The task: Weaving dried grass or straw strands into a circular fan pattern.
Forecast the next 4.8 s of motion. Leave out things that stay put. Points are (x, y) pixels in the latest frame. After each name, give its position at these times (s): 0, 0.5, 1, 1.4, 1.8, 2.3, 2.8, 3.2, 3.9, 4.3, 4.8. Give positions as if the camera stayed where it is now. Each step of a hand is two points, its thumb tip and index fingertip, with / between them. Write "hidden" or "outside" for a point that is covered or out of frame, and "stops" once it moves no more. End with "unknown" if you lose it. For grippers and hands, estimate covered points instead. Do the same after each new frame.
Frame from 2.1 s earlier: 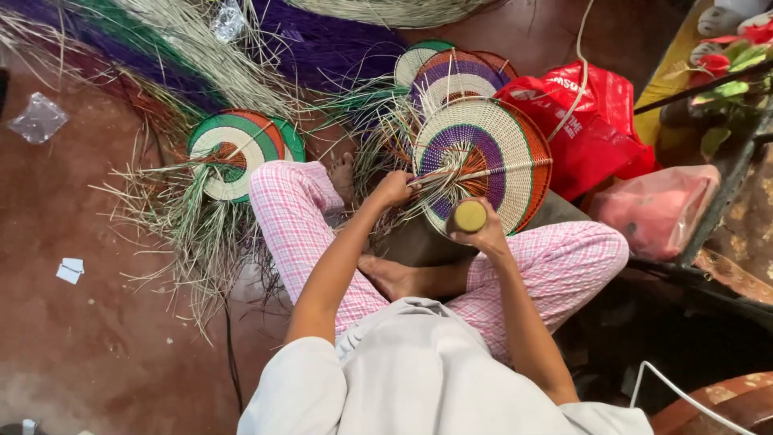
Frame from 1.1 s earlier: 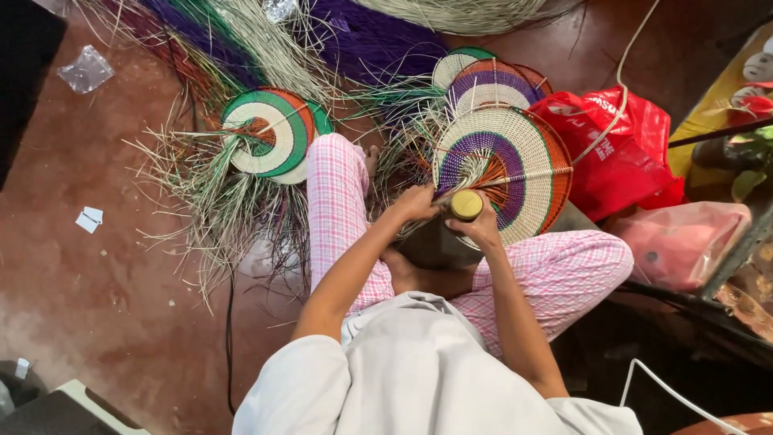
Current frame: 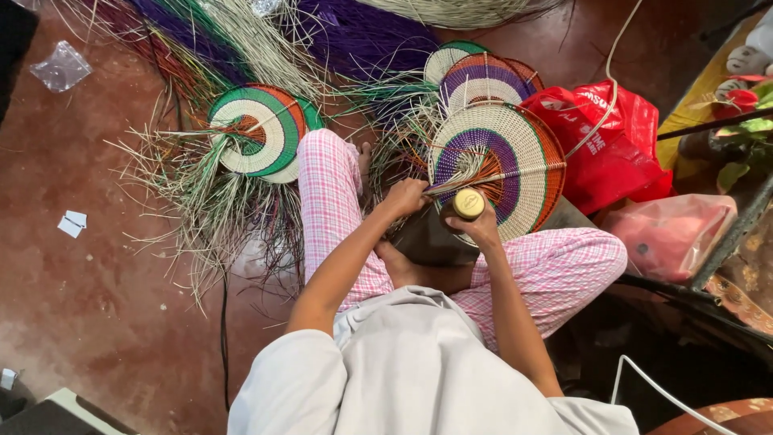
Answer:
glass bottle with gold cap: (466, 208) (466, 206) (465, 204) (465, 203) (458, 208) (457, 199) (455, 193) (452, 189) (460, 197) (473, 202) (459, 195)
left hand: (428, 199)/(425, 193) (428, 197)/(425, 194) (430, 196)/(427, 192) (428, 198)/(427, 192) (419, 193)/(427, 184) stops
right hand: (446, 221)/(465, 196) (447, 220)/(465, 194) (446, 219)/(465, 193) (445, 220)/(464, 192) (440, 226)/(458, 198) (441, 217)/(459, 192) (436, 206)/(457, 182) (435, 203)/(456, 179) (441, 209)/(462, 189) (457, 223)/(469, 190) (443, 214)/(459, 187)

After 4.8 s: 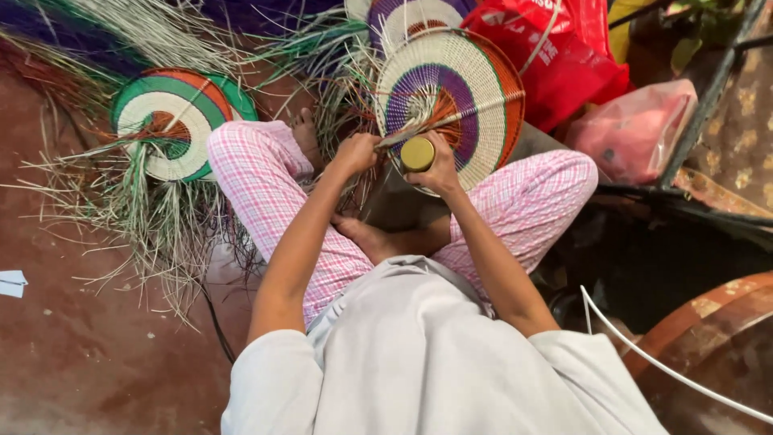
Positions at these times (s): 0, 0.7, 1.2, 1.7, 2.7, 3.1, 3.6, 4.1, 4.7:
round woven fan with purple, cream and orange rings: (449, 109) (395, 65) outside outside (268, 0) (276, 2) (275, 3) outside outside
glass bottle with gold cap: (418, 156) (511, 119) (758, 152) outside outside stops
left hand: (373, 154)/(383, 142) (368, 128)/(353, 125) (178, 21)/(179, 45) (138, 72)/(122, 75) (258, 93)/(243, 102) (262, 91)/(250, 99) (260, 89)/(251, 99) (261, 92)/(249, 98) (266, 92)/(253, 98)
right hand: (406, 176)/(416, 143) (491, 136)/(509, 110) (742, 125)/outside outside (579, 104)/(592, 98) (563, 108)/(576, 100) (556, 110)/(569, 101) (552, 113)/(564, 103) (551, 115)/(561, 105)

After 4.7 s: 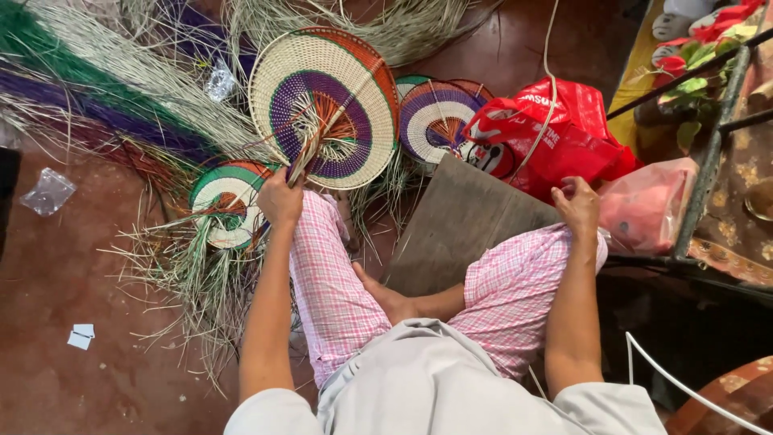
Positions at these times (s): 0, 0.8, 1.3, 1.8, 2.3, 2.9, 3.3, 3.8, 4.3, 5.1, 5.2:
round woven fan with purple, cream and orange rings: (324, 109) (428, 184) (456, 166) (510, 148) (502, 142) (475, 150) (532, 126) (500, 135) (498, 152) (451, 121) (434, 116)
left hand: (306, 173)/(296, 178) (346, 222)/(337, 201) (415, 206)/(401, 151) (344, 161)/(348, 150) (392, 188)/(360, 124) (422, 208)/(389, 147) (349, 174)/(356, 160) (416, 210)/(398, 143) (346, 170)/(354, 129) (393, 196)/(392, 183) (401, 201)/(394, 183)
right hand: (554, 189)/(563, 181) (513, 180)/(510, 174) (542, 183)/(542, 176) (599, 186)/(603, 176) (563, 188)/(575, 182) (572, 192)/(569, 188) (626, 190)/(623, 174) (573, 193)/(577, 187) (603, 195)/(601, 182) (472, 187)/(496, 163) (444, 194)/(470, 167)

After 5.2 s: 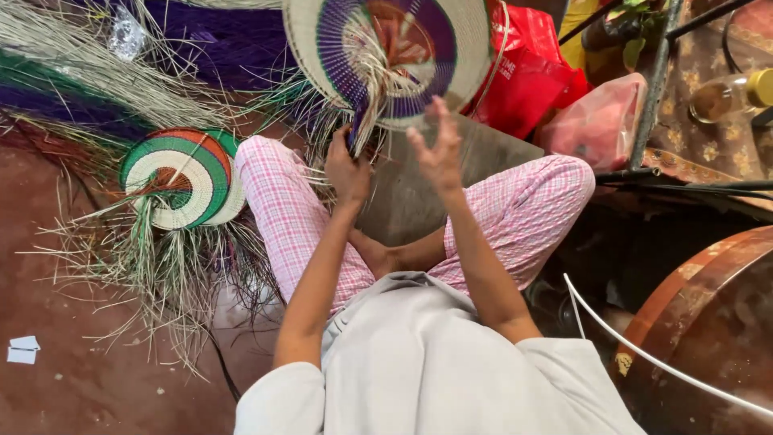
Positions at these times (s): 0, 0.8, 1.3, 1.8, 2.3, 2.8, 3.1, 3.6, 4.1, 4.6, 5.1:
round woven fan with purple, cream and orange rings: (386, 42) (362, 35) (483, 59) (507, 55) (495, 63) (376, 50) (386, 52) (367, 60) (362, 68) (342, 76) (343, 70)
left hand: (363, 145)/(352, 125) (354, 123)/(342, 122) (372, 126)/(339, 87) (427, 116)/(361, 46) (373, 100)/(351, 66) (354, 101)/(340, 130) (362, 117)/(342, 146) (358, 123)/(338, 151) (372, 130)/(369, 135) (375, 133)/(368, 132) (238, 96)/(225, 97)
right hand: (407, 129)/(432, 96) (366, 178)/(365, 156) (519, 115)/(526, 91) (542, 131)/(554, 102) (569, 134)/(566, 92) (466, 84)/(475, 33) (393, 106)/(414, 72) (385, 105)/(396, 87) (367, 128)/(373, 116) (364, 129)/(379, 98) (455, 104)/(459, 87)

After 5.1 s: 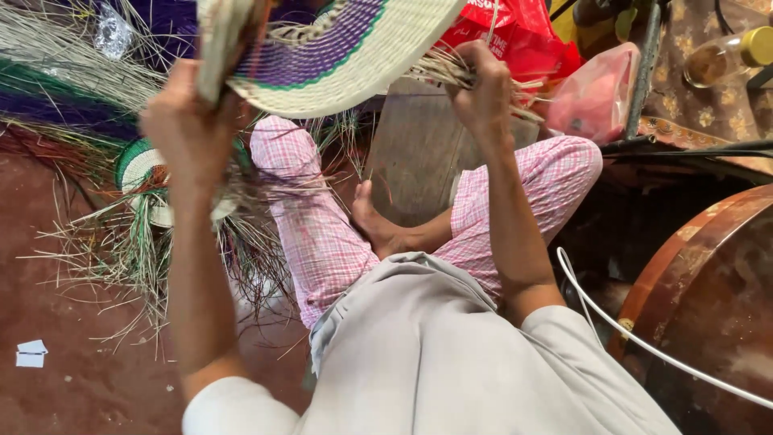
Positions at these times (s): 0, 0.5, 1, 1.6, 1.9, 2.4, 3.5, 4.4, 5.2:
round woven fan with purple, cream and orange rings: (332, 42) (224, 38) (341, 48) (417, 86) (425, 97) (428, 106) (424, 100) (419, 102) (400, 102)
left hand: (227, 72)/(214, 74) (233, 89)/(213, 90) (318, 126)/(289, 144) (400, 139)/(408, 155) (403, 164)/(401, 170) (396, 172)/(383, 167) (363, 152)/(360, 162) (373, 164)/(360, 132) (373, 254)/(368, 235)
right hand: (447, 74)/(450, 56) (408, 101)/(420, 37) (370, 89)/(381, 80) (458, 110)/(474, 55) (442, 138)/(434, 128) (406, 168)/(404, 165) (406, 130)/(400, 137) (410, 131)/(397, 143) (410, 131)/(396, 144)

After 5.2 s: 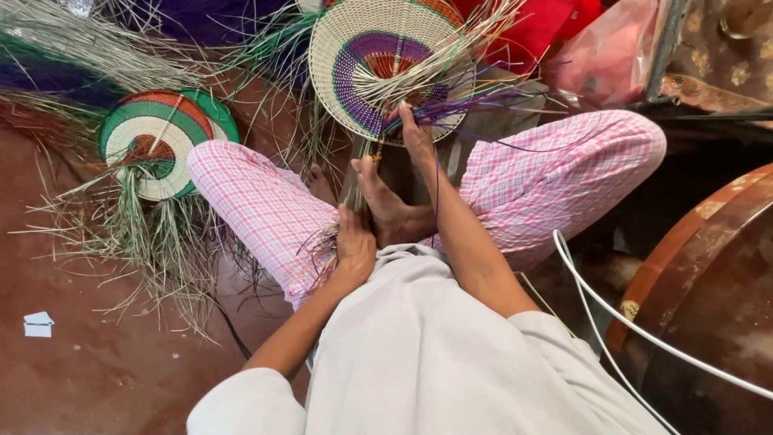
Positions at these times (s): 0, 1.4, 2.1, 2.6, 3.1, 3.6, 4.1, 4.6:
round woven fan with purple, cream and orange rings: (393, 70) (382, 56) (371, 79) (386, 80) (389, 82) (391, 86) (390, 85) (387, 78)
left hand: (367, 236)/(361, 217) (399, 87)/(376, 111) (395, 118)/(386, 116) (389, 150)/(392, 101) (328, 95)/(315, 77) (314, 88)/(287, 74) (281, 99)/(245, 100) (411, 184)/(395, 121)
right hand: (404, 103)/(389, 119) (381, 150)/(394, 116) (408, 137)/(409, 141) (397, 120)/(401, 130) (446, 122)/(451, 133) (454, 123)/(460, 133) (451, 121)/(457, 129) (496, 89)/(525, 82)

